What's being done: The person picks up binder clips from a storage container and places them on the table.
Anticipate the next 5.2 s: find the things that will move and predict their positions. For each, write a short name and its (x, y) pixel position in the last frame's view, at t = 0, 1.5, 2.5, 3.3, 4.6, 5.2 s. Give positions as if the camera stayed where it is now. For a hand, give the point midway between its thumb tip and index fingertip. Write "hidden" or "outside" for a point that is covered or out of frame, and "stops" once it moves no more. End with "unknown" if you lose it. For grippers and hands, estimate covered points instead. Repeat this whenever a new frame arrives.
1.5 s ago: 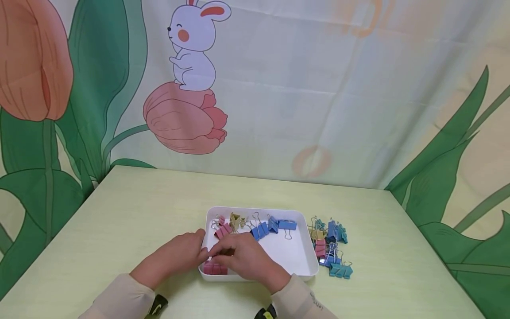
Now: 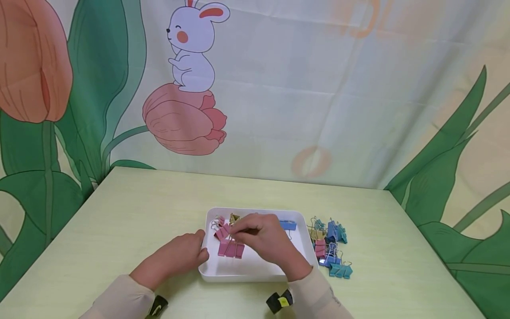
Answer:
large pink binder clip: (231, 250) (264, 227) (291, 216) (314, 211) (330, 211) (328, 218)
right hand: (229, 226) (263, 203) (288, 193) (309, 188) (323, 189) (319, 195)

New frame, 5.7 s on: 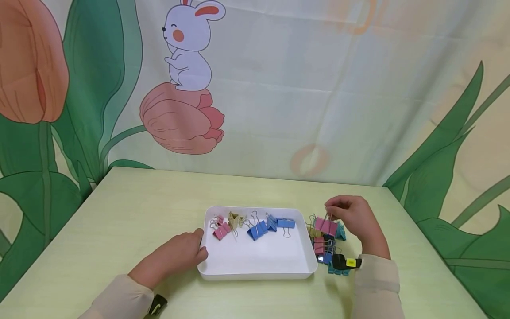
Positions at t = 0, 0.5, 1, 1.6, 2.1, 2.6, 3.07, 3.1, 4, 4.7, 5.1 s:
right hand: (314, 201) (312, 206) (310, 206) (310, 206) (309, 207) (309, 206) (310, 203) (310, 203) (304, 200) (297, 197) (294, 197)

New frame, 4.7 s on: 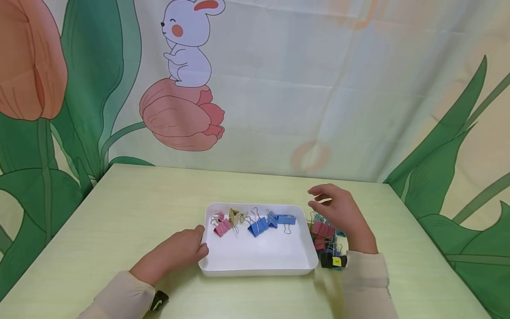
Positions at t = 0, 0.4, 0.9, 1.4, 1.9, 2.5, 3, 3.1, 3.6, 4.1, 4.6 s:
right hand: (298, 194) (294, 194) (287, 195) (281, 196) (276, 196) (268, 197) (261, 194) (259, 194) (252, 197) (246, 202) (243, 206)

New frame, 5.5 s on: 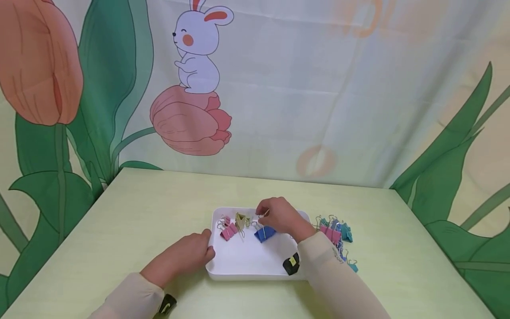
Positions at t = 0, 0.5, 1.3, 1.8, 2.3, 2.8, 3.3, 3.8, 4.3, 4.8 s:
large blue binder clip: (265, 233) (262, 241) (257, 244) (257, 242) (265, 236) (273, 237) (285, 237) (296, 234) (313, 230) (328, 227)
right hand: (252, 213) (254, 217) (253, 220) (254, 218) (264, 215) (273, 214) (283, 214) (294, 211) (311, 208) (326, 206)

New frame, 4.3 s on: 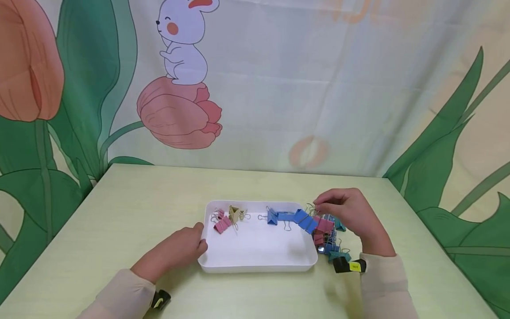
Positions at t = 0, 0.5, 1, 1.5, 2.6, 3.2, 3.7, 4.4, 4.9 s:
large blue binder clip: (305, 222) (320, 218) (337, 216) (350, 215) (350, 235) (347, 237) stops
right hand: (303, 200) (318, 198) (333, 195) (345, 196) (342, 212) (339, 214) (338, 216) (341, 209) (340, 197)

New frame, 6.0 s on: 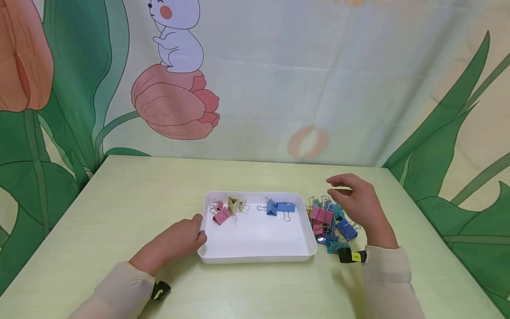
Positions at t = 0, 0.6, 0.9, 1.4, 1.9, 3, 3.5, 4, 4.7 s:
right hand: (315, 183) (302, 181) (295, 182) (284, 188) (280, 194) (274, 201) (275, 203) (275, 202) (276, 198)

